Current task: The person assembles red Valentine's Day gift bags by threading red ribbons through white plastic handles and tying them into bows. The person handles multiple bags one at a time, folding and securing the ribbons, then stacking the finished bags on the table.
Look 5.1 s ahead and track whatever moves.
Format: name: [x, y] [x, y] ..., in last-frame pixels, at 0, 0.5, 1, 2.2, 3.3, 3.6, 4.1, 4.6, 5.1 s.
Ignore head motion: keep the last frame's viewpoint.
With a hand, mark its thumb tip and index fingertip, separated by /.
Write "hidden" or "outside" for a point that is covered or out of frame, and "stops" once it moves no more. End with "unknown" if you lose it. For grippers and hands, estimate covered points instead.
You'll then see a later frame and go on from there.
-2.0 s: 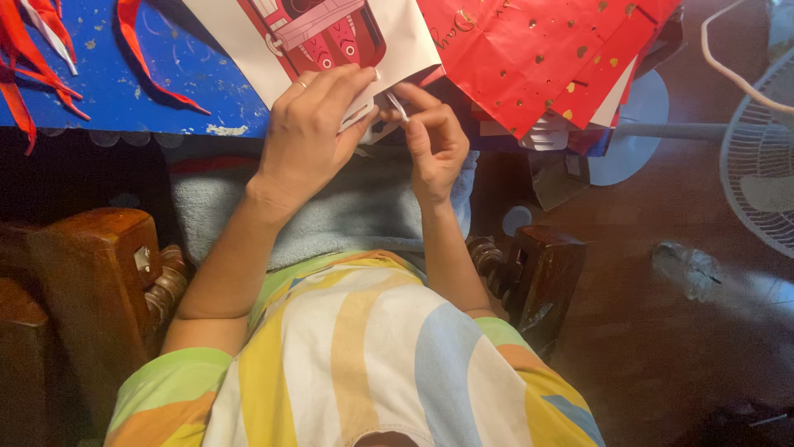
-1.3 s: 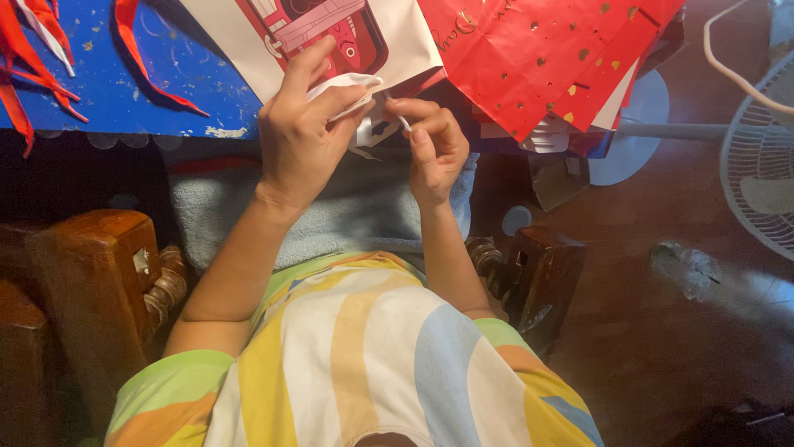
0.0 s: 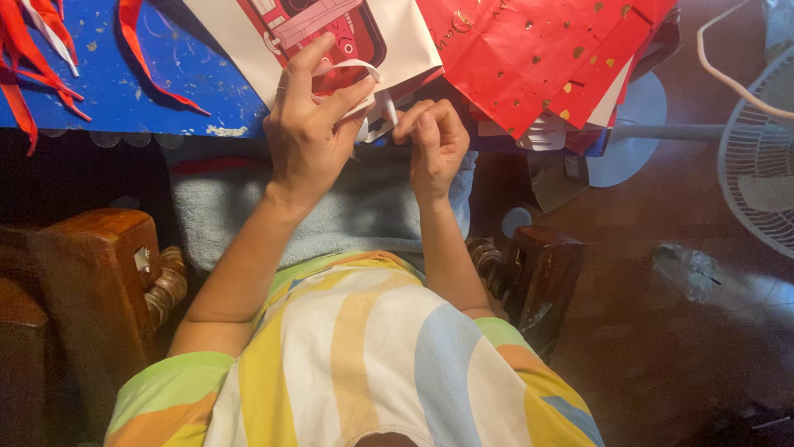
white ribbon: [366, 68] [364, 63] [365, 65] [371, 76] [391, 88] [394, 88] [407, 86] stops
left hand: [367, 106]/[370, 77] [365, 104]/[370, 77] [368, 113]/[368, 83] [367, 100]/[367, 76] [368, 94]/[352, 91] [367, 95]/[348, 93] [366, 93]/[349, 90] [357, 90]/[348, 83] [354, 91]/[349, 80]
right hand: [426, 115]/[419, 128] [391, 103]/[394, 89] [390, 93]/[397, 96] [406, 96]/[411, 84] [418, 95]/[414, 98] [427, 95]/[421, 99] [455, 94]/[445, 97] [459, 98]/[452, 98] [462, 106]/[459, 100]

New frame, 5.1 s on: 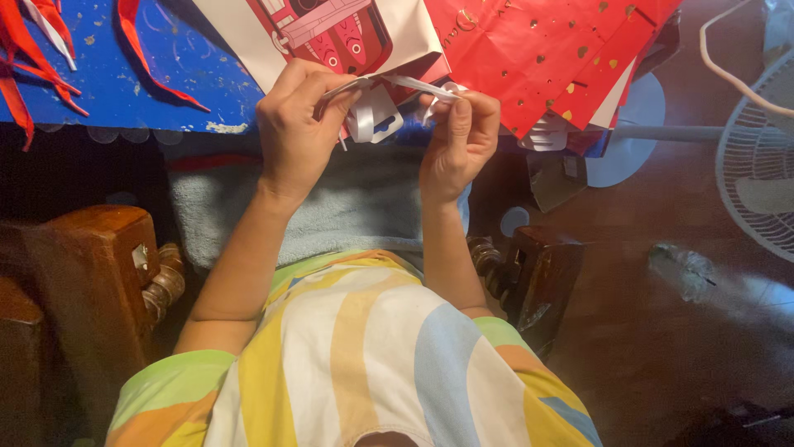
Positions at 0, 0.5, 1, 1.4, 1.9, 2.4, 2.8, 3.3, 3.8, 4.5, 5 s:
white gift bag with red and pink picture: [330, 35] [333, 38] [311, 53] [331, 66] [318, 90] [312, 68] [217, 45] [258, 67] [368, 80] [474, 52] [244, 46]
white ribbon: [404, 82] [395, 98] [346, 80] [352, 91] [318, 71] [290, 55] [269, 43] [311, 72] hidden hidden [270, 79]
left hand: [355, 89]/[351, 78] [357, 101]/[355, 79] [322, 133]/[334, 104] [301, 131]/[326, 107] [257, 66]/[254, 29] outside [189, 59]/[121, 13] [274, 113]/[225, 118] [336, 148]/[296, 161] [342, 121]/[302, 125] [215, 113]/[216, 67]
right hand: [463, 105]/[460, 99] [403, 144]/[396, 122] [356, 120]/[357, 94] [351, 156]/[349, 138] [352, 199]/[334, 169] [354, 146]/[334, 94] [271, 190]/[291, 114] [381, 63]/[350, 17] unknown

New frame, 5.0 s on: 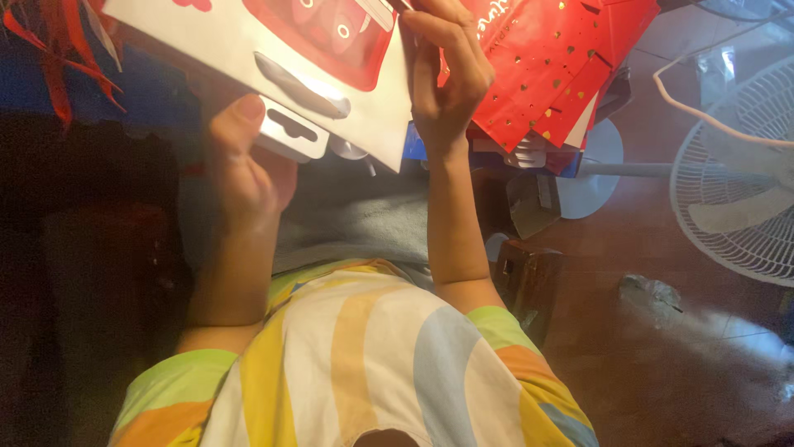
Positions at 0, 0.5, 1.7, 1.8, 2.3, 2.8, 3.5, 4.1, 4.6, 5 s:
white gift bag with red and pink picture: [285, 56] [356, 13] outside outside outside hidden hidden hidden hidden hidden
red Valentine's gift bag with gold hearts: [533, 65] [533, 65] [533, 65] [528, 70] [531, 71] [488, 72] [351, 48] [325, 64] [345, 64] [329, 55]
red ribbon: [184, 59] [184, 59] [184, 59] [184, 59] [184, 59] [184, 59] [184, 59] [171, 51] [251, 64] [335, 69]
left hand: [252, 111]/[255, 74] outside [501, 130]/[514, 77] [508, 142]/[515, 69] [489, 94]/[498, 69] [432, 93]/[447, 76] [374, 135]/[376, 102] [192, 64]/[153, 39] [271, 78]/[245, 44] [333, 91]/[320, 38]
right hand: [421, 30]/[417, 17] [450, 27]/outside [527, 117]/[576, 96] [543, 126]/[583, 105] [539, 119]/[550, 81] [485, 128]/[506, 69] [385, 88]/[360, 89] [386, 95]/[423, 54] [351, 115]/[354, 79] [351, 138]/[342, 111]

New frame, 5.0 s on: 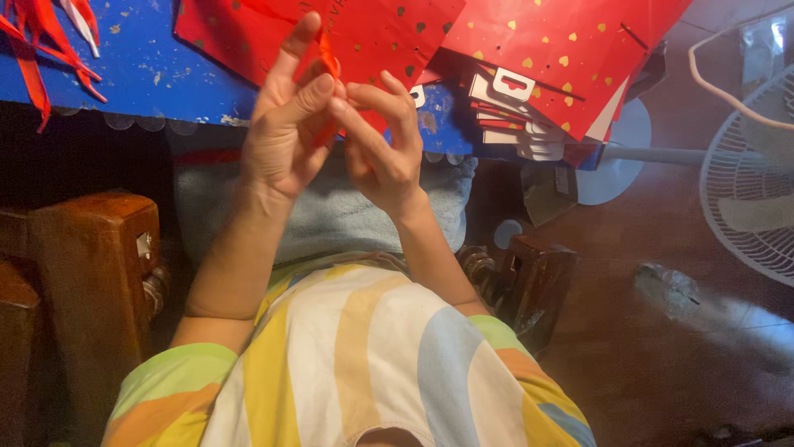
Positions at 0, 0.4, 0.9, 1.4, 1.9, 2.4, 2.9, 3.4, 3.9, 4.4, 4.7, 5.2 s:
red ribbon: [328, 56] [338, 42] [341, 56] [358, 106] [394, 112] [453, 150] [429, 96] [409, 95] [464, 143] [460, 141] [461, 142] [365, 85]
left hand: [326, 81]/[313, 18] [339, 66]/[321, 18] [349, 76]/[341, 40] [335, 72]/[344, 61] [282, 53]/[297, 47] [338, 80]/[330, 42] [391, 127]/[380, 56] [379, 116]/[369, 67] [371, 110]/[360, 65] [373, 112]/[362, 68] [372, 104]/[369, 75] [354, 76]/[353, 75]
right hand: [349, 130]/[336, 103] [337, 128]/[331, 104] [344, 123]/[343, 106] [390, 158]/[388, 148] [532, 141]/[512, 136] [652, 180]/[625, 174] [439, 94]/[438, 91] [422, 95]/[418, 99] [384, 109]/[388, 104] [383, 100]/[386, 94] [385, 99]/[387, 94] [397, 94]/[394, 91]

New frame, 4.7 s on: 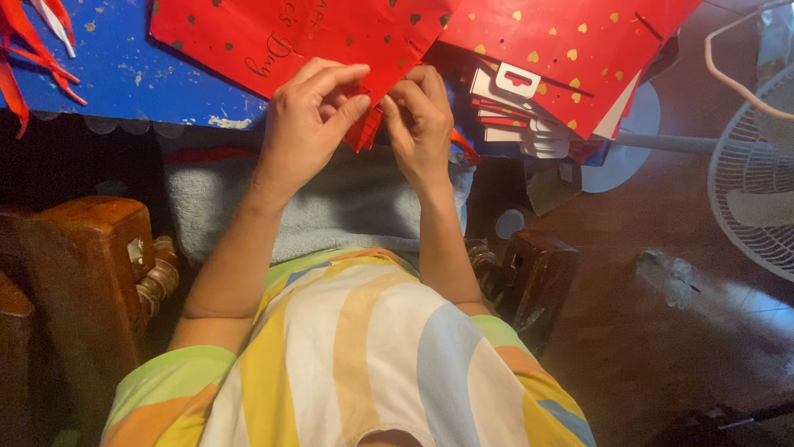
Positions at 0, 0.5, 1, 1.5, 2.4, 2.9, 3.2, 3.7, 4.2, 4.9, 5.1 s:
red Valentine's gift bag with gold hearts: [308, 37] [306, 38] [308, 39] [307, 37] [304, 41] [304, 41] [304, 44] [303, 47] stops
red ribbon: [462, 143] [360, 83] [350, 77] [359, 87] [355, 92] [349, 111] [332, 101] [315, 93] [304, 92] [301, 105] [293, 110]
left hand: [368, 102]/[364, 71] [349, 73]/[348, 71] [318, 51]/[318, 45] [360, 79]/[355, 67] [338, 72]/[340, 65] [333, 78]/[338, 71] [300, 55]/[313, 50] [251, 34]/[271, 34] [220, 32]/[232, 20] [231, 36]/[257, 45] [209, 46]/[237, 50]
right hand: [382, 96]/[384, 90] [394, 90]/[392, 87] [387, 102]/[389, 90] [385, 103]/[387, 89] [381, 97]/[392, 95] [381, 98]/[388, 93] [381, 98]/[394, 101] stops

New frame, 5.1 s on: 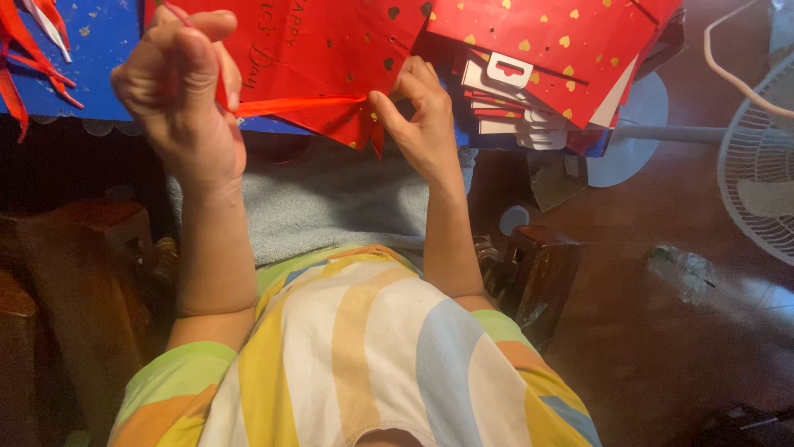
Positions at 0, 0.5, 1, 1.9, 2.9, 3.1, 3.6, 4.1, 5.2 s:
red Valentine's gift bag with gold hearts: [292, 50] [293, 50] [291, 45] [260, 57] [264, 57] [263, 57] [270, 58] stops
red ribbon: [283, 107] [275, 129] [337, 114] [337, 116] [314, 92] [310, 85] [320, 61] [328, 60] [358, 57]
left hand: [193, 43]/[224, 48] [224, 57]/[233, 53] [357, 57]/[353, 44] [353, 53]/[337, 51] [334, 28]/[331, 26] [330, 19]/[329, 20] [316, 27]/[317, 18] [309, 34]/[314, 21] [371, 63]/[361, 37]
right hand: [373, 97]/[388, 96] [374, 97]/[388, 91] [398, 52]/[419, 14] [386, 73]/[377, 38] [401, 44]/[395, 38] [419, 41]/[415, 30] [433, 44]/[428, 31] [441, 50]/[436, 37] [417, 60]/[427, 33]

